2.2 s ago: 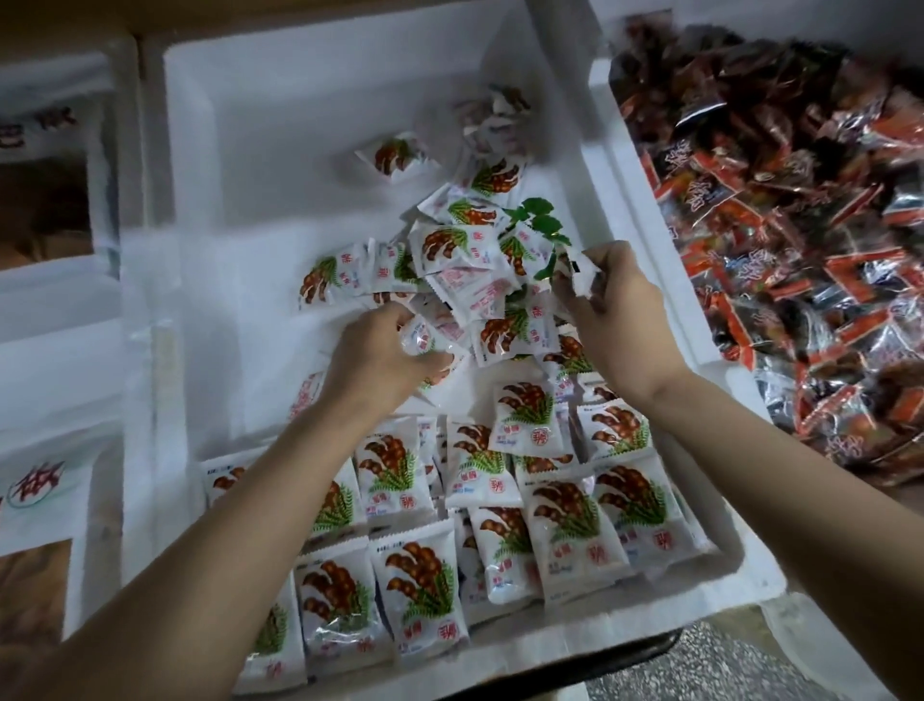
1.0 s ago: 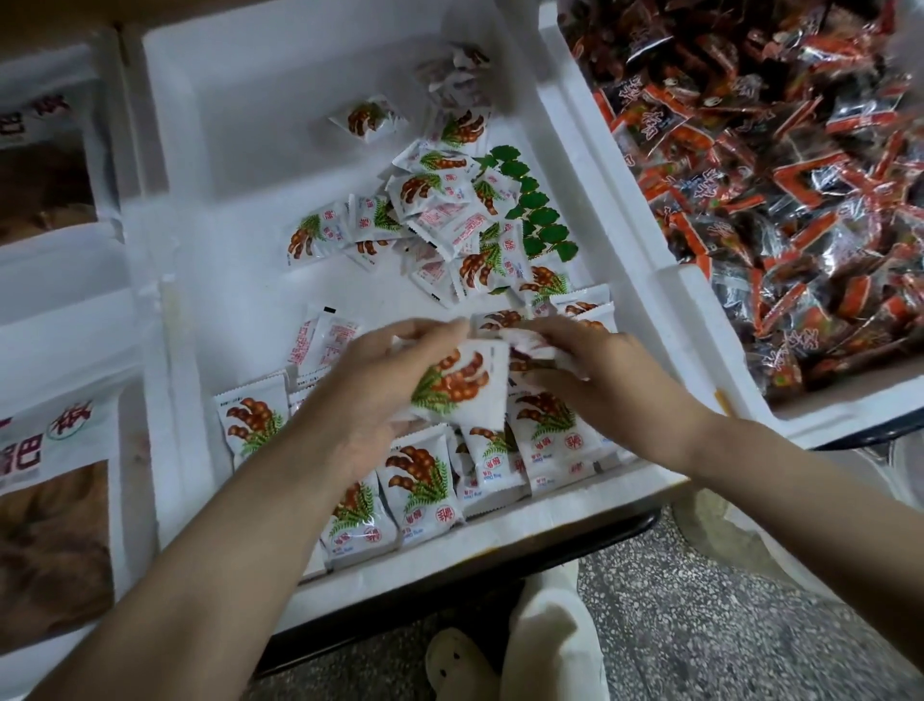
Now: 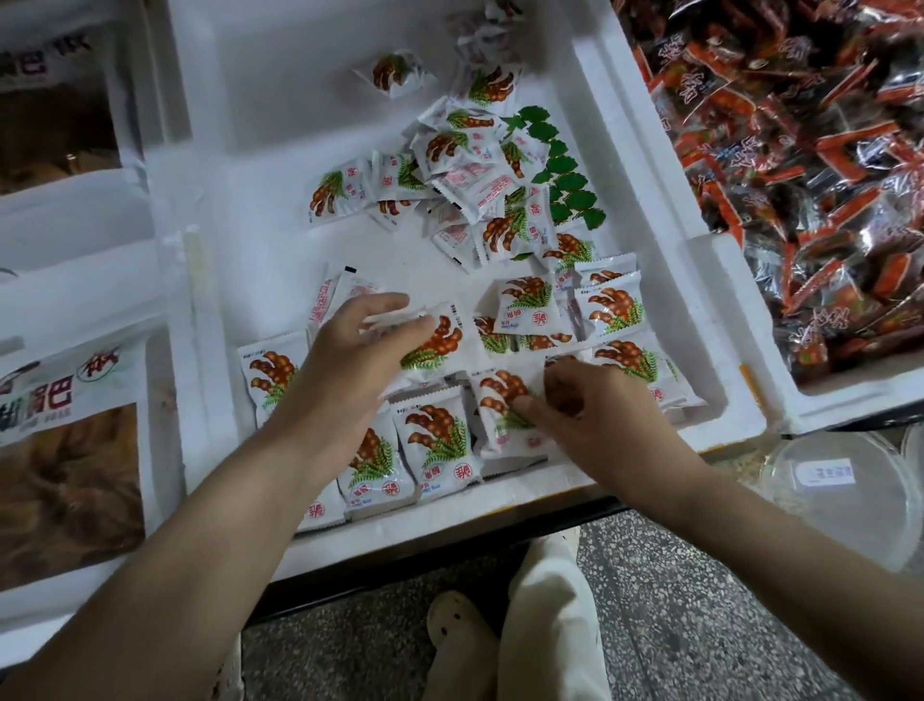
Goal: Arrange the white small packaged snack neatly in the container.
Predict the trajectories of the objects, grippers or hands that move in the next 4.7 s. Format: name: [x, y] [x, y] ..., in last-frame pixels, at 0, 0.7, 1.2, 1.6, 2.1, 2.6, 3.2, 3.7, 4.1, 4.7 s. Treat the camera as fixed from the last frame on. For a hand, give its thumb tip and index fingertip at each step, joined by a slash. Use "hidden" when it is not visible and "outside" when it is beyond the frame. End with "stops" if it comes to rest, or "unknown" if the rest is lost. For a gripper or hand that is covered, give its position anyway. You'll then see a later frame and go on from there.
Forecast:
white tamarind snack packet: [508, 409] [509, 428] stops
white tamarind snack packet: [426, 344] [495, 369] [570, 397] [569, 403] [567, 396] stops
white tamarind snack packet: hidden hidden hidden hidden [466, 179] [451, 165] [554, 222] [637, 388] stops
white tamarind snack packet: [351, 293] [351, 293] [351, 293] [351, 293] [351, 293] [331, 243] [486, 256] [572, 269] [618, 290] [629, 285]
white tamarind snack packet: [325, 300] [325, 300] [325, 300] [325, 300] [319, 266] [313, 236] [466, 252] [530, 258] [569, 300] [578, 301]
left hand: [438, 309]/[430, 288] [498, 376]/[486, 341] [529, 435]/[511, 383] [524, 443]/[511, 378] [366, 289]/[321, 239] [354, 239]/[336, 235] [495, 209]/[502, 196] [573, 239]/[553, 208] [617, 311]/[635, 269] [634, 323]/[606, 242]
right hand: [513, 393]/[556, 419] [546, 343]/[530, 349] [564, 376]/[558, 333] [573, 418]/[560, 347] [465, 230]/[481, 148] [474, 165]/[470, 150] [573, 203]/[555, 222] [627, 353]/[599, 326] [673, 268]/[634, 294] [636, 291]/[632, 249]

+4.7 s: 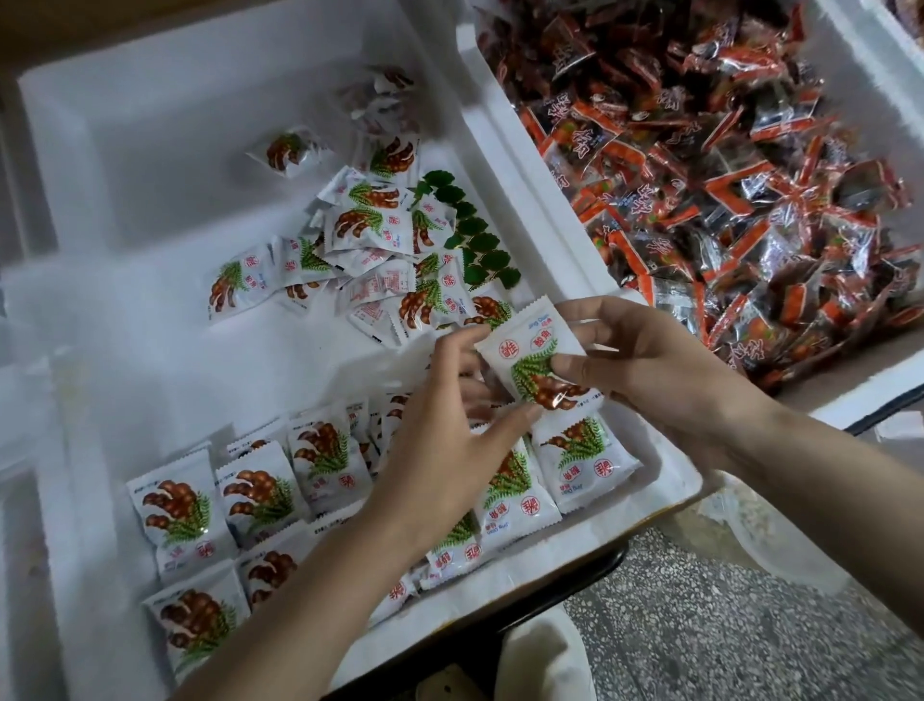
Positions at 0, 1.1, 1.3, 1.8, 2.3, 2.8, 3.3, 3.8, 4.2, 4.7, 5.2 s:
white tamarind snack packet: [484, 397] [460, 376] [463, 381] [482, 388] stops
white tamarind snack packet: [430, 299] [430, 299] [430, 299] [430, 299] [434, 299] [432, 292] [391, 343] [392, 416] [402, 428] [407, 439] [407, 439]
white tamarind snack packet: hidden [383, 280] [383, 280] [383, 280] [391, 279] [375, 263] [332, 323] [275, 394] [282, 414] [286, 435] [322, 455]
left hand: [550, 405]/[508, 324] [467, 367]/[454, 327] [482, 381]/[461, 337] [496, 382]/[474, 341] [399, 297]/[386, 257] [381, 264]/[373, 241] [369, 319]/[344, 278] [294, 371]/[281, 362] [294, 396]/[289, 384] [301, 439]/[283, 398] [263, 488]/[257, 448]
right hand: [549, 366]/[541, 320] [506, 343]/[502, 322] [525, 371]/[501, 315] [532, 369]/[503, 319] [431, 304]/[444, 240] [449, 299]/[459, 273] [368, 362]/[382, 316] [364, 410]/[371, 381] [374, 407]/[372, 377] [300, 380]/[307, 397] [289, 405]/[283, 410]

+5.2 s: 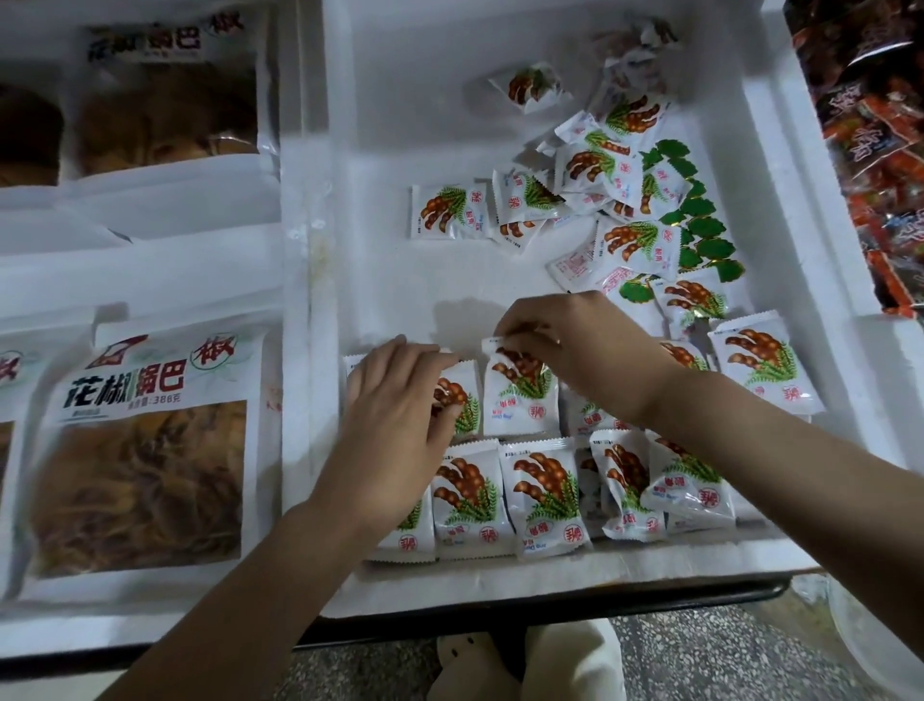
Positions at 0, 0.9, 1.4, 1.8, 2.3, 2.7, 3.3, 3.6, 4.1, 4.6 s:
white tamarind snack packet: [527, 194] [537, 193] [519, 220] [473, 253] [318, 294] [259, 326] [451, 346] [449, 387] stops
white tamarind snack packet: [598, 171] [596, 178] [642, 200] [528, 274] [412, 344] [374, 401] [387, 397] stops
left hand: [455, 400]/[449, 362] [541, 213]/[521, 162] [533, 236]/[514, 214] [528, 236]/[526, 236] [352, 286]/[348, 268] [282, 328]/[268, 304] [406, 376]/[400, 313] [389, 429]/[398, 361] [401, 341]/[409, 310] [469, 213]/[430, 155]
right hand: [504, 331]/[491, 334] [605, 199]/[589, 145] [626, 216]/[642, 200] [517, 262]/[498, 248] [401, 320]/[414, 299] [364, 370]/[363, 346] [441, 318]/[444, 320] [437, 361]/[429, 348] [472, 321]/[459, 279] [498, 250]/[518, 179]

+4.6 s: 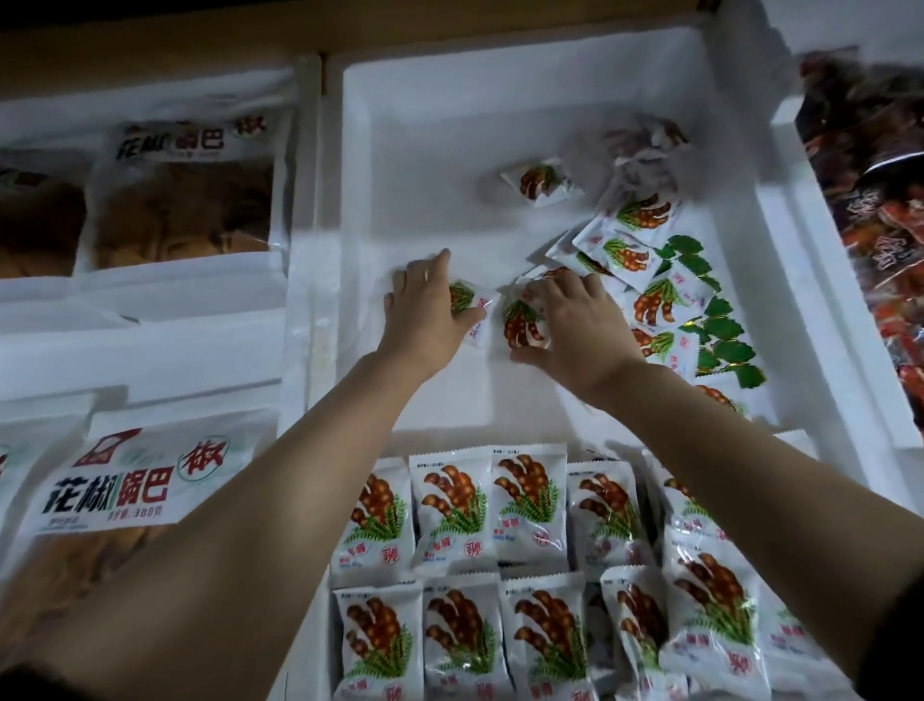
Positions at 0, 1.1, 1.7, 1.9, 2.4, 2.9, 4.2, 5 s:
white tamarind snack packet: [465, 302] [615, 360] [687, 452] [677, 462] [625, 501] stops
white tamarind snack packet: [525, 321] [726, 388] [803, 451] [794, 460] [764, 462] [835, 571] [850, 633] [860, 607]
left hand: [478, 303]/[441, 245] [644, 373]/[654, 332] [721, 414]/[705, 382] [713, 426]/[700, 391] [662, 478]/[674, 446] [801, 616]/[785, 511] [797, 664]/[722, 552] [654, 371]/[642, 300]
right hand: [507, 344]/[528, 273] [766, 411]/[747, 340] [797, 468]/[768, 445] [821, 442]/[753, 459] [773, 447]/[755, 456] [833, 532]/[858, 545] [844, 602]/[810, 542] [720, 385]/[687, 318]

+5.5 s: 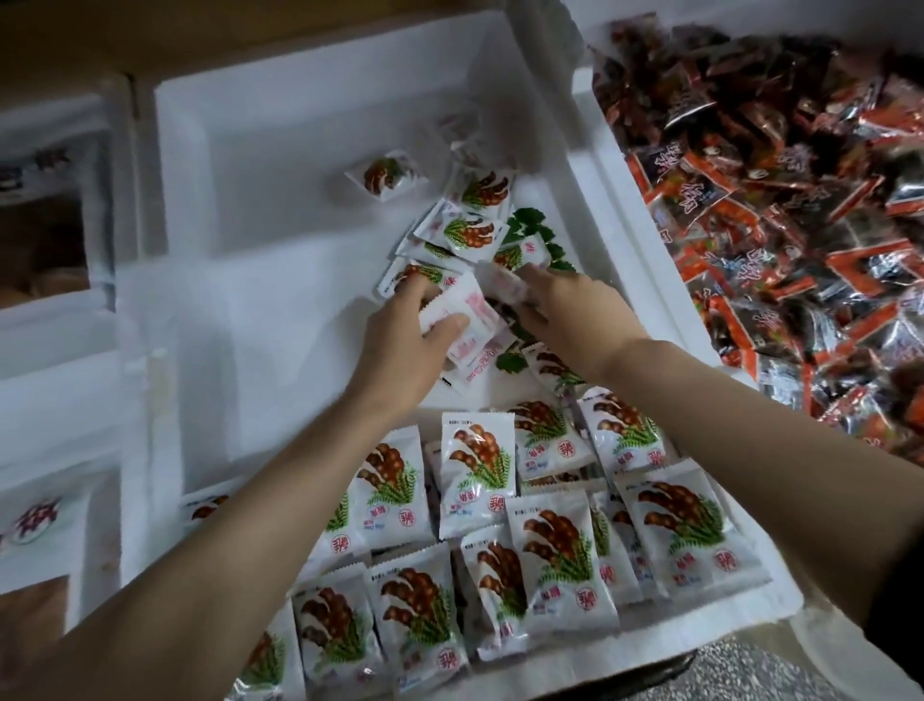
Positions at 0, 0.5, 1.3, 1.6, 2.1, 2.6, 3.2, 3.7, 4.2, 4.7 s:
white tamarind snack packet: [462, 318] [411, 362] [264, 443] [201, 436] [49, 500] [207, 532] [264, 609] [216, 682] [267, 657] [253, 673]
white tamarind snack packet: [502, 283] [476, 351] [331, 429] [268, 437] [211, 554] [212, 550] stops
left hand: [461, 307]/[451, 300] [402, 331]/[430, 328] [279, 462]/[291, 423] [192, 451]/[190, 415] [18, 510]/[2, 487] [189, 550]/[176, 556] [208, 643]/[208, 583] [168, 668]/[101, 654] [190, 675]/[198, 619] [178, 641]/[194, 602]
right hand: [514, 294]/[518, 283] [453, 377]/[453, 379] [284, 489]/[335, 376] [229, 465]/[289, 395] [221, 524]/[215, 521] [92, 544]/[140, 519] [249, 623]/[160, 522] outside [238, 654]/[216, 619] [233, 669]/[206, 608]

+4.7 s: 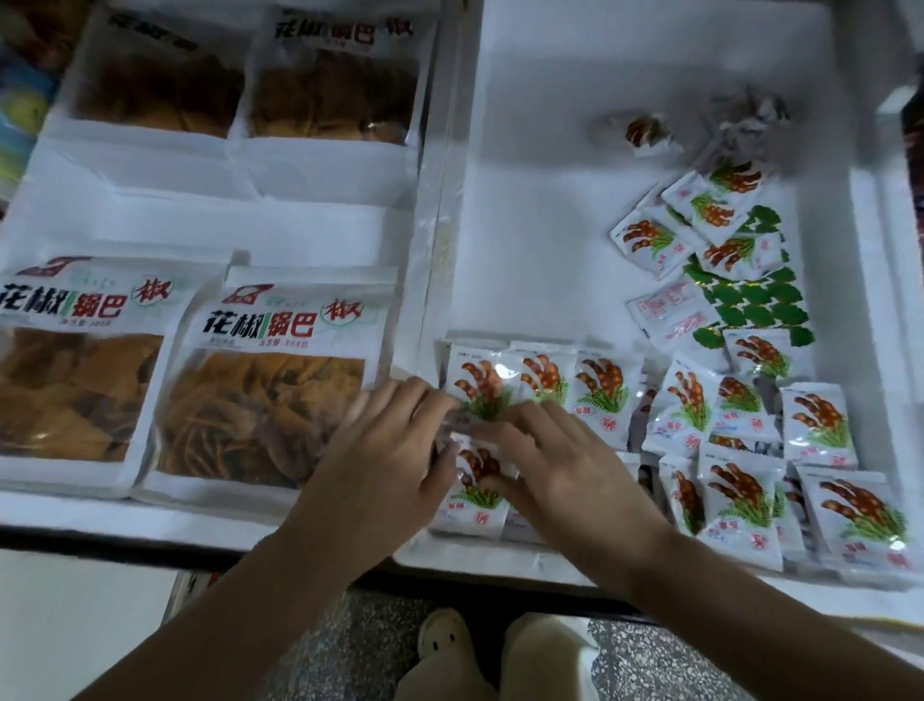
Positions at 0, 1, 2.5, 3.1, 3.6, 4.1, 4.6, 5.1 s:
white tamarind snack packet: [474, 484] hidden hidden hidden [534, 472] stops
white tamarind snack packet: [651, 240] [648, 247] [602, 190] [541, 219] [505, 241] [497, 286] [590, 325] [621, 371]
white tamarind snack packet: [741, 254] [769, 235] [644, 187] [584, 206] [550, 230] [543, 266] [648, 312] [683, 368]
white tamarind snack packet: [647, 133] [647, 133] [647, 133] [605, 168] hidden hidden hidden hidden
white tamarind snack packet: [706, 207] [706, 207] [706, 207] [686, 313] [696, 310] [696, 310] hidden hidden
white tamarind snack packet: [735, 176] [735, 176] [735, 176] [670, 235] hidden hidden hidden hidden
white tamarind snack packet: [768, 108] [768, 108] [757, 92] [658, 202] [548, 191] [631, 224] [817, 378] [757, 503]
left hand: [451, 434]/[449, 415] [666, 257]/[653, 240] [654, 176]/[639, 176] [594, 190]/[559, 201] [555, 211]/[514, 215] [544, 249]/[509, 243] [655, 298]/[620, 292] [692, 353]/[656, 336]
right hand: [485, 470]/[472, 420] [760, 245]/[777, 250] [713, 132]/[736, 94] [647, 206]/[634, 196] [568, 195]/[572, 152] [658, 192]/[664, 196] [771, 367]/[772, 342] [724, 474]/[680, 428]

